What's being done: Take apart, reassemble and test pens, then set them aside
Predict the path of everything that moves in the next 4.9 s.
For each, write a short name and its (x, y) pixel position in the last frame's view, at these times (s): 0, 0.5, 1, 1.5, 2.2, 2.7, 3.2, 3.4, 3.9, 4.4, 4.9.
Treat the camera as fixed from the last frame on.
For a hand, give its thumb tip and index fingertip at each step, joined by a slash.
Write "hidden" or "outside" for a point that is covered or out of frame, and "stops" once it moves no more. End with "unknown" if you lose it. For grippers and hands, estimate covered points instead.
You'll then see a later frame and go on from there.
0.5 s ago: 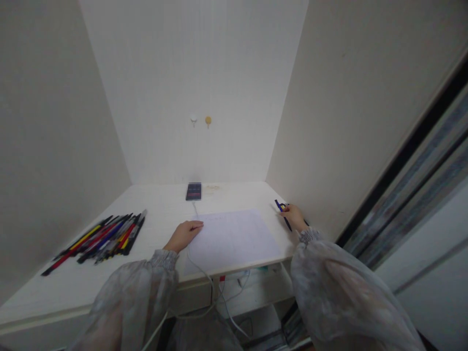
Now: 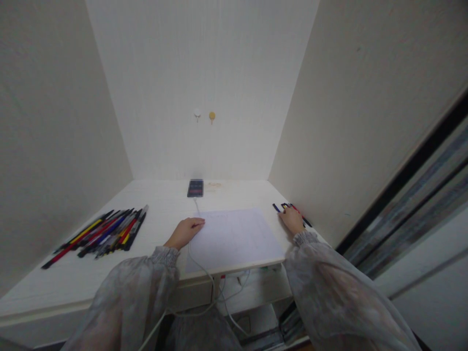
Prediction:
clear pen (main barrel): (141, 218) (141, 218) (141, 218) (141, 218) (141, 218) (141, 219) (204, 203) (215, 208) (219, 204) (215, 209) (213, 209)
left hand: (203, 224)/(206, 223) (203, 224)/(206, 223) (203, 224)/(206, 223) (200, 221)/(202, 219) (138, 227)/(130, 227) (136, 223)/(131, 227) (194, 211)/(194, 220) (210, 210)/(209, 221) (210, 214)/(205, 206) (210, 215)/(208, 216) (203, 213)/(205, 218)
right hand: (283, 214)/(285, 216) (284, 216)/(285, 218) (292, 216)/(292, 215) (260, 206)/(260, 209) (226, 215)/(225, 219) (226, 216)/(225, 220) (216, 216)/(207, 205) (216, 208)/(209, 203) (225, 196)/(224, 202) (220, 199)/(221, 206) (225, 196)/(223, 201)

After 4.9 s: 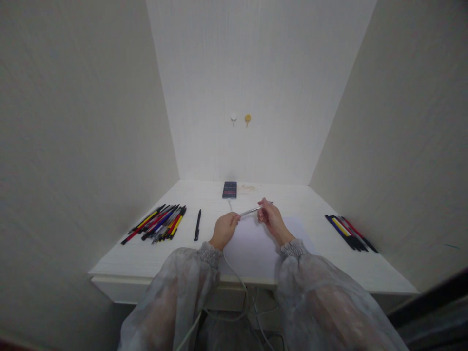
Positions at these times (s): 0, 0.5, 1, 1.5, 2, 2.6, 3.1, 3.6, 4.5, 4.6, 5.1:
clear pen (main barrel): (248, 213) (247, 213) (245, 214) (244, 212) (243, 212) (235, 211) stops
clear upper pen barrel: hidden hidden hidden hidden (262, 210) (260, 223) (262, 217) (272, 216) (281, 231) stops
right hand: (261, 201)/(259, 206) (265, 203)/(264, 210) (262, 208)/(265, 205) (262, 206)/(262, 206) (264, 207)/(267, 203) (260, 215)/(261, 214) (259, 219)/(261, 214) (270, 220)/(273, 215) (262, 240)/(262, 233) (262, 240)/(262, 237) (265, 241)/(264, 240)

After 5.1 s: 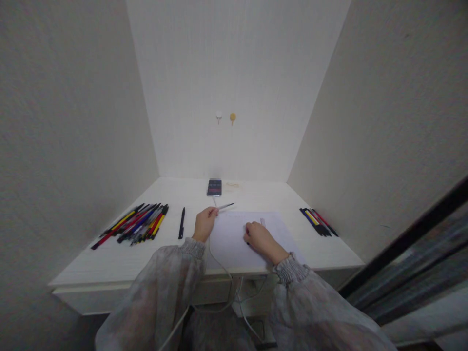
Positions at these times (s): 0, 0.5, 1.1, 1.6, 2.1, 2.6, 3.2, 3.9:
clear pen (main barrel): (221, 208) (220, 208) (221, 208) (222, 208) (224, 209) (231, 217) (229, 226) (227, 229)
black pen clicker: (248, 242) (248, 242) (248, 242) (250, 240) (283, 230) stops
small translucent pen part: (246, 232) (255, 227) (266, 228) (274, 231) stops
thin black ink refill: hidden hidden hidden hidden hidden (240, 220) (240, 231) (247, 232)
left hand: (217, 209)/(218, 214) (217, 209)/(218, 213) (218, 209)/(219, 213) (218, 210)/(219, 214) (220, 211)/(221, 213) (228, 218)/(229, 215) (234, 229)/(236, 225) (222, 227)/(232, 227)
right hand: (249, 234)/(248, 233) (257, 228)/(255, 229) (266, 229)/(263, 231) (255, 239)/(252, 238) (285, 231)/(283, 231) (248, 223)/(245, 216) (243, 233)/(240, 235) (257, 236)/(255, 239)

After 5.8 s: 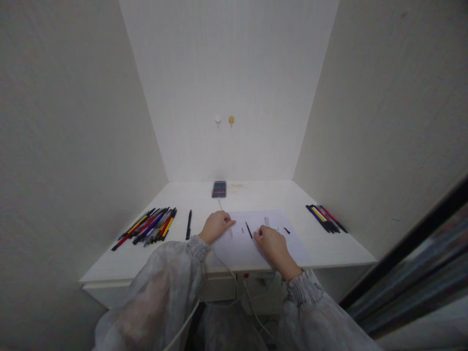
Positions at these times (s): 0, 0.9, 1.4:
right hand: (257, 233)/(260, 236) (262, 227)/(267, 229) (271, 232)/(274, 233)

